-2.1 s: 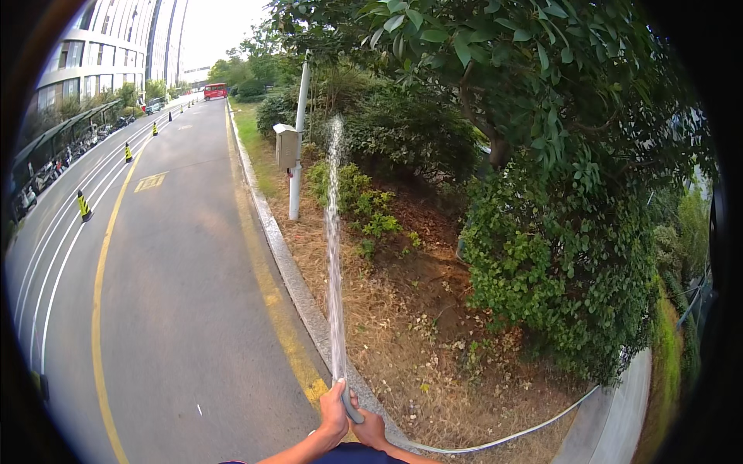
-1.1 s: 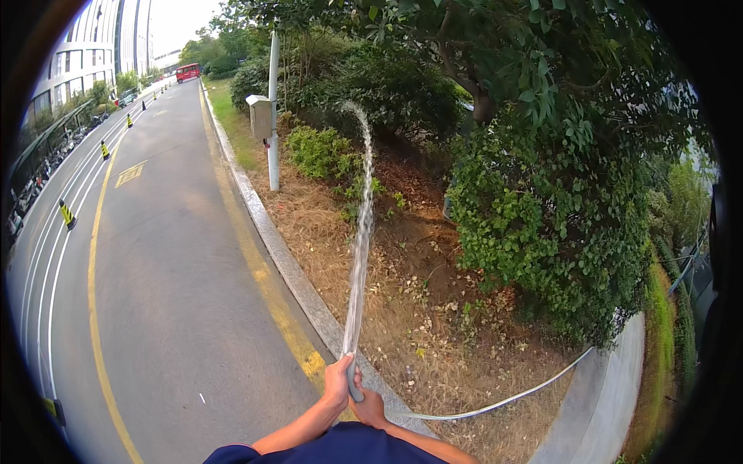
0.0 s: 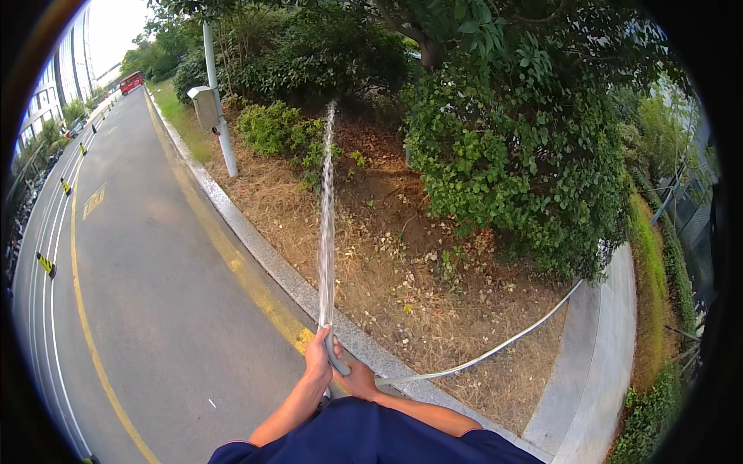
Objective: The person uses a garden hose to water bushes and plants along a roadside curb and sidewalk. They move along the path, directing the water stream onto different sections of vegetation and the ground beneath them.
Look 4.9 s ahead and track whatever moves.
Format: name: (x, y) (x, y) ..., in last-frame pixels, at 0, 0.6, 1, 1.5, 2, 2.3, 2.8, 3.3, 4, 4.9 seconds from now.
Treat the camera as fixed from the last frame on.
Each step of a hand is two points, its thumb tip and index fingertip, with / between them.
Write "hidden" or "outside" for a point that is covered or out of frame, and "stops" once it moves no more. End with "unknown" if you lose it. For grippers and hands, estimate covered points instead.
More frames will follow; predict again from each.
grey-white garden hose: (334, 356) (358, 358) (375, 356) (372, 360) (377, 356) (379, 355) (380, 352) (375, 350) (381, 356) (375, 354)
left hand: (326, 327)/(333, 339) (372, 337)/(370, 346) (392, 338)/(391, 347) (387, 341)/(386, 350) (394, 339)/(393, 348) (395, 337)/(394, 349) (394, 334)/(392, 346) (387, 333)/(387, 343) (399, 338)/(396, 348) (388, 335)/(388, 344)
right hand: (332, 372)/(341, 374) (342, 375)/(343, 377) (360, 360)/(358, 368) (354, 368)/(358, 372) (358, 362)/(360, 367) (357, 359)/(361, 365) (360, 357)/(363, 362) (356, 357)/(359, 361) (364, 360)/(365, 366) (362, 362)/(363, 369)

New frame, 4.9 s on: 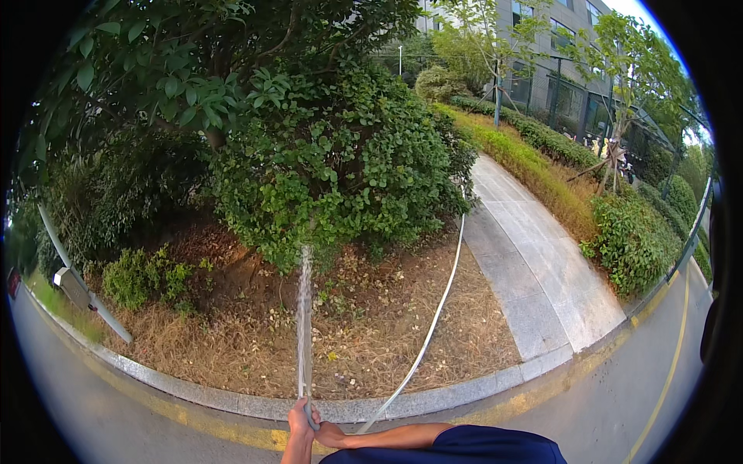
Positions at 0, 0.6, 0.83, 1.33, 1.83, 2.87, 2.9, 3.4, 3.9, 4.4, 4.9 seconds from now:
grey-white garden hose: (310, 418) (318, 411) (312, 414) (313, 417) (320, 414) (423, 454) (423, 456) (473, 451) (559, 405) (585, 352) (601, 321)
left hand: (303, 398)/(309, 405) (314, 393)/(318, 400) (306, 395)/(313, 403) (309, 398)/(314, 405) (321, 393)/(325, 404) (421, 439)/(426, 448) (423, 440)/(428, 449) (477, 434)/(483, 442) (557, 398)/(550, 394) (585, 369)/(579, 376) (601, 338)/(594, 343)
right hand: (306, 430)/(316, 433) (308, 424)/(317, 426) (309, 428)/(320, 431) (309, 431)/(316, 433) (313, 426)/(319, 431) outside/(415, 463) outside (477, 452)/(455, 457) (568, 384)/(558, 397) (592, 325)/(589, 335) (606, 298)/(604, 306)

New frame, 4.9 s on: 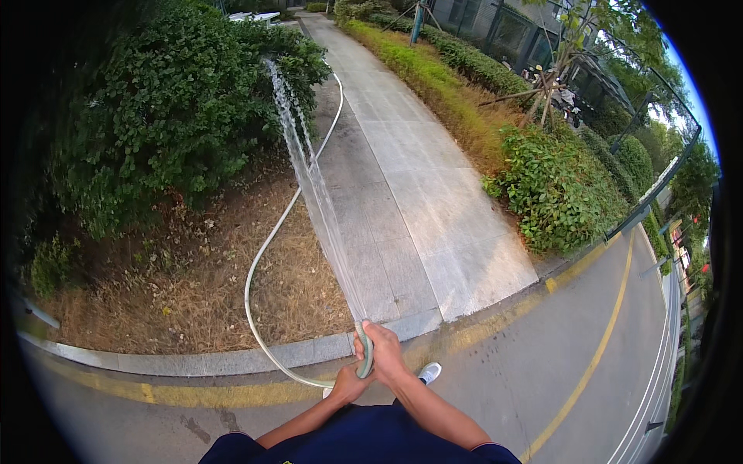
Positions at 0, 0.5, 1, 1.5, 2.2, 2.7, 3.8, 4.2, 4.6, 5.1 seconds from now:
grey-white garden hose: (367, 353) (456, 282) (468, 223) (481, 156) (490, 129) (479, 113) (459, 110) (457, 100) (457, 92) (456, 89)
left hand: (377, 373)/(370, 372) (460, 303)/(449, 304) (476, 242)/(470, 247) (487, 172)/(482, 176) (495, 141)/(490, 146) (485, 121)/(483, 126) (466, 116)/(463, 121) (463, 107)/(459, 112) (461, 101)/(456, 104) (461, 96)/(457, 101)
right hand: (365, 323)/(356, 338) (462, 248)/(457, 260) (468, 193)/(468, 204) (478, 132)/(479, 140) (486, 110)/(488, 115) (472, 99)/(475, 103) (451, 98)/(454, 101) (451, 89)/(454, 91) (452, 79)/(455, 83) (451, 77)/(453, 80)

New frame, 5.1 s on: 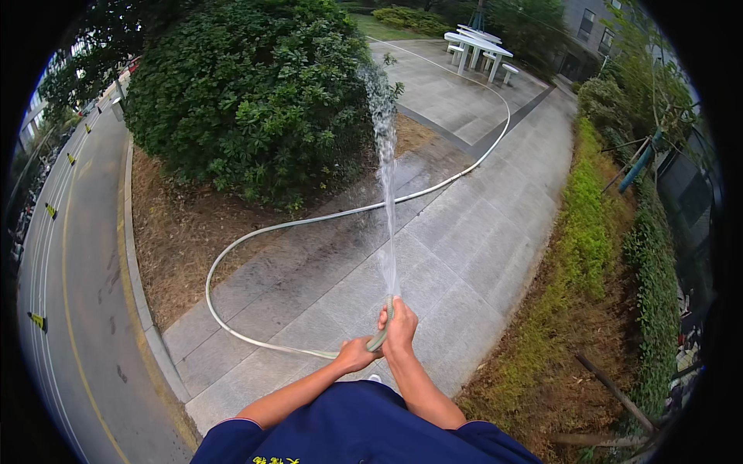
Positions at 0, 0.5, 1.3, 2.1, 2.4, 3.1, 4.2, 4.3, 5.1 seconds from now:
grey-white garden hose: (384, 331) (368, 328) (360, 340) (353, 343) (350, 343) (355, 341) (340, 350) (337, 351) (357, 342)
left hand: (386, 352)/(378, 348) (377, 345)/(371, 344) (375, 361)/(369, 358) (368, 361)/(362, 359) (366, 361)/(360, 359) (367, 358)/(362, 355) (362, 369)/(359, 367) (360, 368)/(357, 368) (367, 365)/(362, 360)
right hand: (397, 298)/(386, 308) (372, 294)/(365, 309) (358, 306)/(352, 320) (348, 310)/(342, 323) (344, 309)/(340, 323) (357, 307)/(349, 319) (330, 315)/(327, 327) (326, 316)/(323, 328) (363, 311)/(355, 321)

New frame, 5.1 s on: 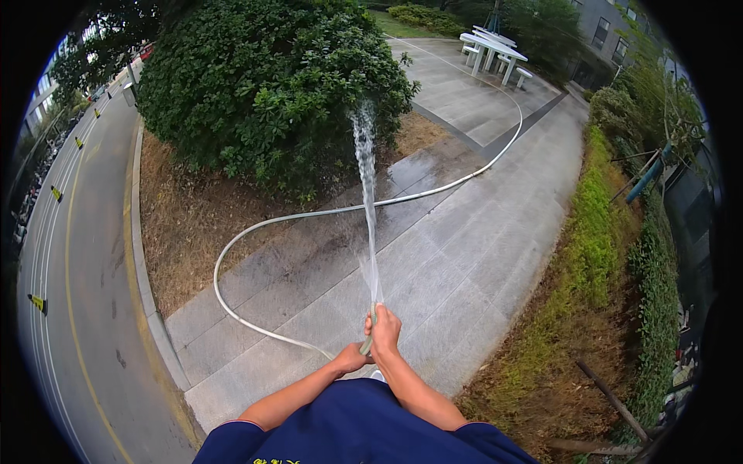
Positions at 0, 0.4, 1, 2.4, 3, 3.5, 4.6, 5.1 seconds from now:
grey-white garden hose: (370, 336) (373, 333) (364, 328) (366, 340) (354, 356) (335, 340) (333, 342) (315, 356)
left hand: (378, 360)/(374, 354) (379, 353)/(372, 348) (374, 345)/(368, 341) (375, 364)/(370, 363) (356, 323)/(367, 330) (327, 315)/(343, 326) (329, 310)/(336, 322) (304, 328)/(314, 339)
right hand: (379, 305)/(370, 314) (383, 299)/(372, 311) (372, 295)/(363, 308) (372, 304)/(365, 312) (361, 319)/(354, 326) (339, 339)/(343, 324) (321, 367)/(333, 374) (311, 380)/(319, 381)

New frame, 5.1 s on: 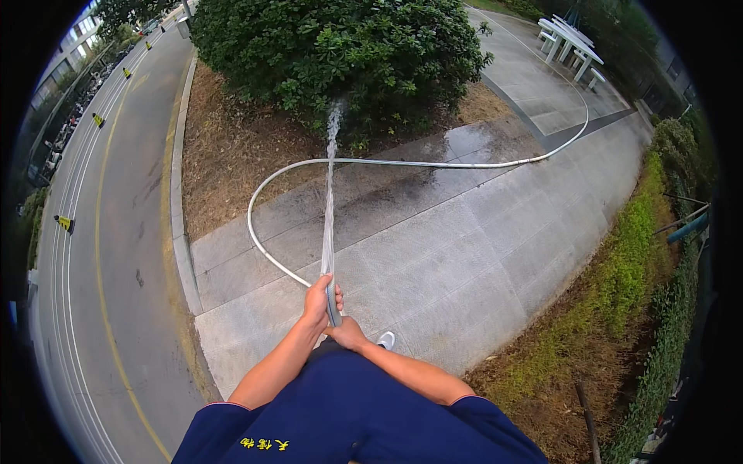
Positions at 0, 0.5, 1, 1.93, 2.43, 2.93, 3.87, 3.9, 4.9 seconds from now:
grey-white garden hose: (332, 305) (307, 304) (212, 293) (151, 255) (120, 259) (110, 253) (106, 214) (106, 213) (98, 193)
left hand: (327, 274)/(335, 287) (298, 276)/(304, 290) (193, 270)/(199, 281) (138, 233)/(142, 242) (111, 241)/(113, 248) (103, 236)/(103, 243) (103, 199)/(102, 205) (104, 199)/(103, 205) (97, 180)/(96, 186)
right hand: (321, 329)/(330, 331) (298, 318)/(304, 325) (222, 308)/(230, 310) (157, 269)/(164, 265) (126, 270)/(132, 274) (113, 264)/(119, 266) (106, 224)/(110, 226) (107, 223)/(111, 225) (97, 200)/(102, 204)

